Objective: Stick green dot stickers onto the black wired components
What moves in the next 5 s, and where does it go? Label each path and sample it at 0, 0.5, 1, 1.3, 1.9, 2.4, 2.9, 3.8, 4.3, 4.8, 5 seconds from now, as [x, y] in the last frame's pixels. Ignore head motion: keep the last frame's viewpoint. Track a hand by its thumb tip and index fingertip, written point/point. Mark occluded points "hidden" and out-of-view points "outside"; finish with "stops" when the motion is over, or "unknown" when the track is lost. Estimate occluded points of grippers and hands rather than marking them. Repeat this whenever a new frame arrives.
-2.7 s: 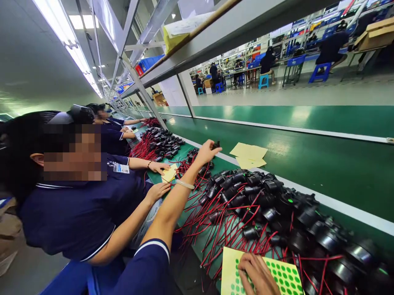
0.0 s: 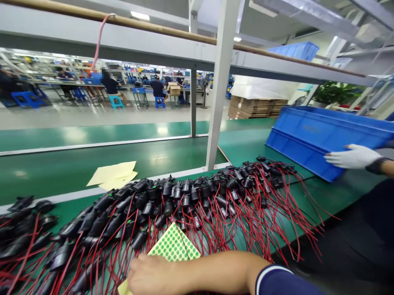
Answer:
black component with red wires: hidden outside outside outside outside outside outside outside outside [86, 209] hidden
right hand: [133, 294]/[142, 285] [135, 285]/[138, 277] outside outside outside outside outside outside [169, 261]/[168, 260] [165, 260]/[164, 264] [166, 259]/[164, 263]

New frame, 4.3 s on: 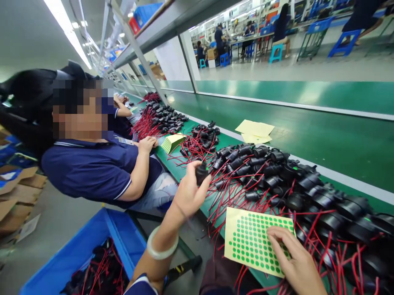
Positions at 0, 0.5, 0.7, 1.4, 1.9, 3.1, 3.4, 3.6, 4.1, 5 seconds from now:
black component with red wires: [201, 172] [232, 144] hidden hidden hidden hidden hidden hidden hidden hidden
black component with red wires: hidden hidden hidden hidden hidden hidden hidden [202, 147] [221, 203] [219, 213]
left hand: [209, 178]/[205, 166] [234, 143]/[233, 141] [230, 145]/[231, 145] [238, 239]/[236, 215] [239, 240]/[237, 216] [211, 148]/[207, 144] [204, 148]/[204, 145] [207, 151]/[206, 145] [223, 214]/[226, 198] [222, 228]/[225, 208]
right hand: [272, 241]/[269, 237] [271, 238]/[267, 237] [271, 237]/[267, 237] [240, 220]/[238, 223] [241, 219]/[241, 224] [246, 213]/[247, 220] [249, 211]/[250, 220] [254, 207]/[255, 217] [235, 222]/[231, 227] [228, 225]/[224, 224]

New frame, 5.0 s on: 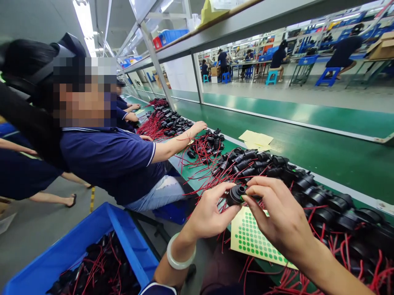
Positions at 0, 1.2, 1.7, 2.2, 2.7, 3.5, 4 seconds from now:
black component with red wires: [236, 195] [234, 197] [236, 197] [228, 192] [251, 157] hidden hidden
green dot sticker: [243, 197] [238, 199] [241, 199] [231, 193] hidden hidden hidden
left hand: [239, 207]/[241, 191] [239, 209]/[242, 195] [241, 209]/[244, 196] [231, 201]/[233, 189] [250, 163]/[248, 156] [247, 227]/[248, 212] [246, 229]/[245, 212]
right hand: [249, 198]/[246, 196] [246, 203]/[246, 196] [246, 201]/[244, 200] [261, 209]/[254, 202] [269, 233]/[262, 229] [256, 218]/[251, 218] [248, 214]/[247, 216]

